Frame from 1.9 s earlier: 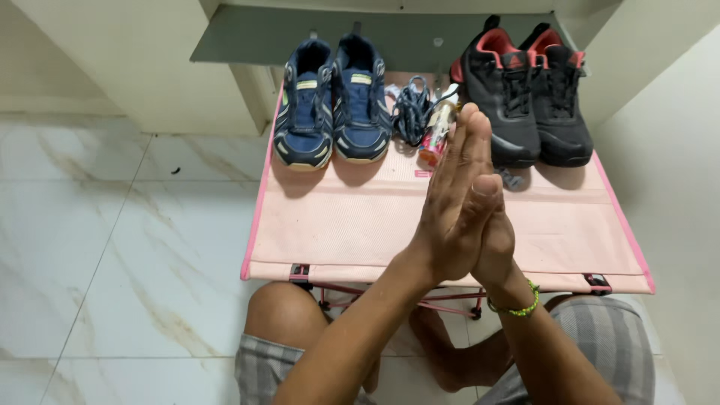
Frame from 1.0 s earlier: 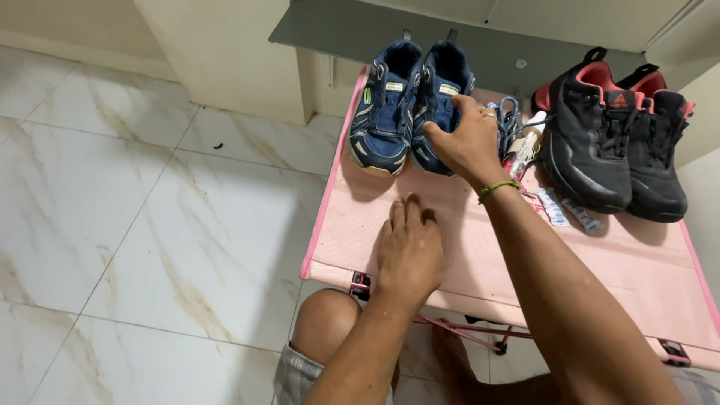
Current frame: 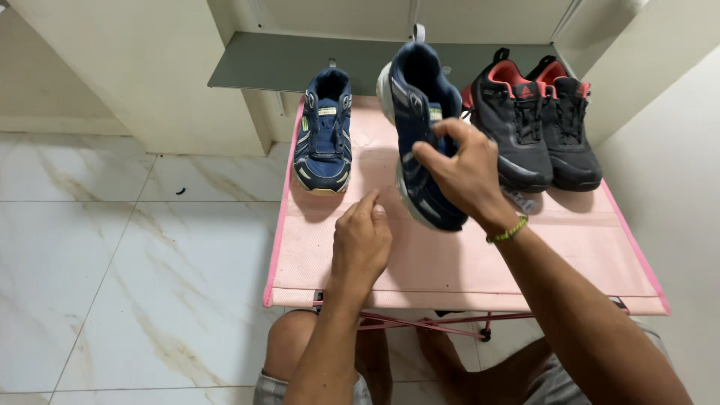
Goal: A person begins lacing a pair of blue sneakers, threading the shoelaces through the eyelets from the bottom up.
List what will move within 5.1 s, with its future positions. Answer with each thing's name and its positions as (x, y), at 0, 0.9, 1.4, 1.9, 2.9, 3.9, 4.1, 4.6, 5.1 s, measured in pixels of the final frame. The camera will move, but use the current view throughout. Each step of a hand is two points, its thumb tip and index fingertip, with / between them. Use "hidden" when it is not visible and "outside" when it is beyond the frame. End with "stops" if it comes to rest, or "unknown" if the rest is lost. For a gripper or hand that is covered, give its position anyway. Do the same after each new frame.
navy blue sneaker: (425, 135) (406, 209) (400, 206) (415, 206) (426, 206) stops
blue-gray shoelace: (411, 110) (411, 110) (418, 122) (504, 50) (465, 172) (468, 173) (469, 168) (481, 200) (478, 198)
left hand: (380, 210)/(380, 192) (382, 193)/(361, 175) (381, 189)/(356, 173) (402, 189)/(372, 172) (415, 161)/(415, 157) (431, 175)/(424, 156) (422, 173)/(417, 166) (474, 201)/(458, 160) (417, 168)/(423, 173)
right hand: (416, 144)/(429, 132) (420, 206)/(431, 187) (417, 144)/(424, 132) (523, 51)/(514, 50) (494, 140)/(487, 137) (471, 149)/(472, 139) (494, 139)/(498, 140) (479, 149)/(477, 145) (477, 159)/(476, 151)

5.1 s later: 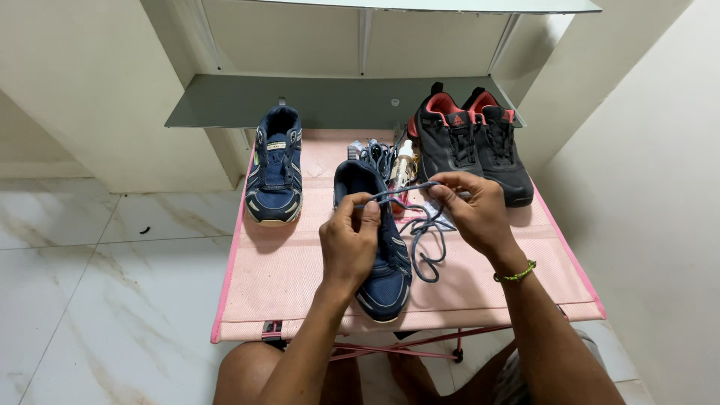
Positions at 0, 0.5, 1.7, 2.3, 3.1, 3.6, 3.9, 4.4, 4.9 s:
blue-gray shoelace: (423, 228) (435, 233) (443, 218) (423, 219) (444, 181) (439, 201) (445, 225) (428, 233) (423, 221)
left hand: (369, 202)/(376, 206) (377, 209)/(377, 206) (423, 227)/(384, 178) (418, 218)/(402, 190) (406, 219)/(415, 203) (414, 217)/(412, 220) (415, 224)/(410, 221) (406, 220)/(405, 212) (410, 220)/(410, 226)
right hand: (427, 192)/(427, 185) (429, 194)/(424, 190) (457, 186)/(450, 183) (429, 202)/(429, 181) (510, 160)/(516, 164) (477, 170)/(486, 170) (483, 179)/(517, 178) (427, 216)/(423, 215) (423, 222)/(414, 199)

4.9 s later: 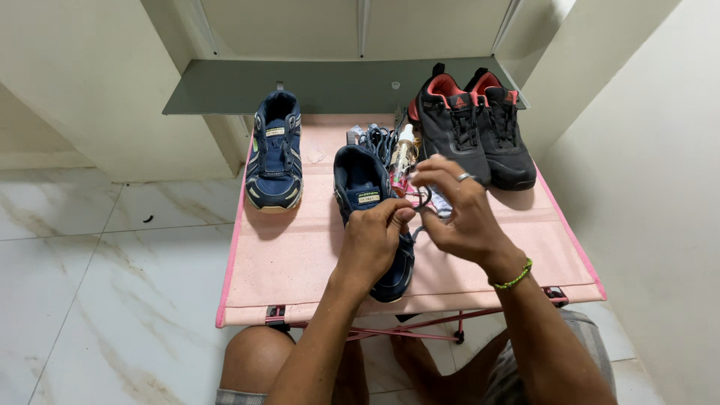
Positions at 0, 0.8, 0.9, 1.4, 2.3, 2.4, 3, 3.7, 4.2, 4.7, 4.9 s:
blue-gray shoelace: (425, 205) (451, 207) (450, 208) (444, 214) (447, 216) stops
left hand: (412, 203)/(412, 210) (396, 201)/(384, 200) (394, 207)/(386, 207) (383, 237)/(387, 228) (380, 240)/(396, 224) (381, 242)/(396, 224) (394, 244)/(400, 222) (395, 243)/(402, 217) (398, 242)/(402, 216) (391, 239)/(402, 215) (396, 245)/(399, 221)
right hand: (425, 205)/(416, 182) (395, 217)/(389, 197) (405, 216)/(397, 212) (407, 238)/(408, 236) (398, 246)/(404, 236) (395, 233)/(406, 232) (403, 244)/(411, 245) (405, 224)/(408, 231) (413, 246)/(416, 246) (413, 240)/(413, 239) (416, 251)/(415, 245)

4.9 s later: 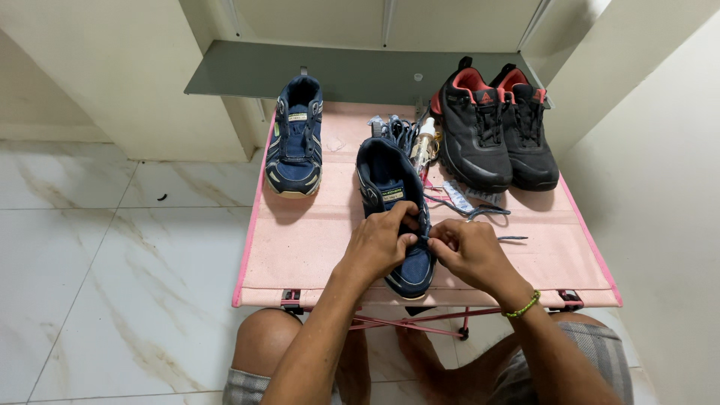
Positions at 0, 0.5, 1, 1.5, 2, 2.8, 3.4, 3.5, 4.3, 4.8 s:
left hand: (413, 238)/(418, 214) (410, 234)/(418, 217) (406, 217)/(414, 219) (408, 230)/(415, 230) (417, 247)/(420, 226) (412, 243)/(417, 226) (411, 243)/(420, 226) (410, 242)/(421, 224) (410, 239)/(424, 223) (411, 238)/(424, 219)
right hand: (433, 245)/(431, 240) (420, 237)/(425, 234) (428, 242)/(428, 236) (438, 250)/(434, 226) (449, 254)/(440, 237) (433, 234)/(428, 228) (432, 238)/(426, 236) (435, 239)/(427, 235) (424, 236)/(429, 240) (429, 236)/(426, 233)

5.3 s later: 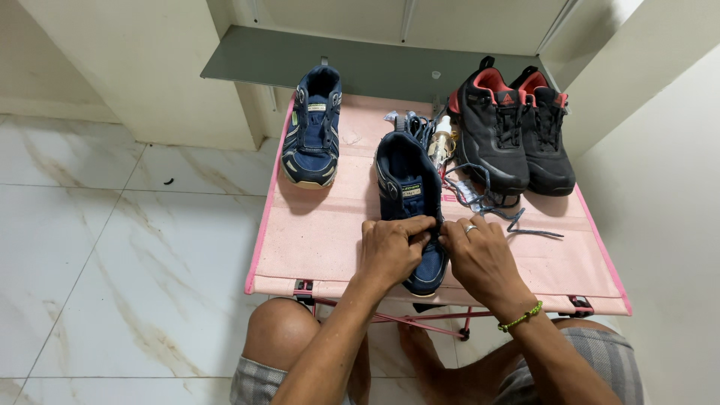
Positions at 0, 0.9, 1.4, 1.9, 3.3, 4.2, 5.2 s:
right hand: (443, 235)/(448, 233) (442, 240)/(449, 225) (438, 236)/(442, 238) (443, 249)/(448, 233) (448, 218)/(440, 225) (439, 239)/(440, 242) (439, 239)/(439, 240)

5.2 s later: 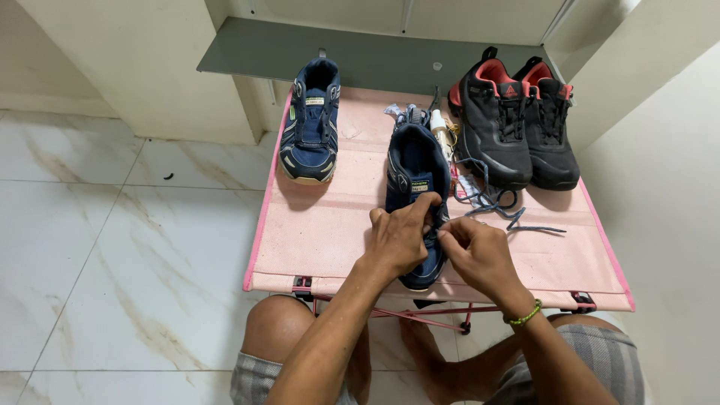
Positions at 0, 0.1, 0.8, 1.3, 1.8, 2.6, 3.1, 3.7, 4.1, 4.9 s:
left hand: (425, 230)/(439, 201) (418, 231)/(440, 201) (425, 233)/(438, 200) (418, 213)/(427, 193) (394, 201)/(412, 191) (388, 215)/(389, 222) (397, 217)/(391, 220) (393, 212)/(392, 221) (389, 222)/(395, 216) (388, 232)/(397, 208)
right hand: (439, 235)/(440, 236) (440, 223)/(443, 230) (437, 212)/(443, 225) (441, 209)/(447, 198) (425, 223)/(428, 220) (417, 225)/(408, 221) (410, 231)/(405, 229) (407, 229)/(400, 226) (407, 229)/(401, 227) (408, 232)/(408, 220)

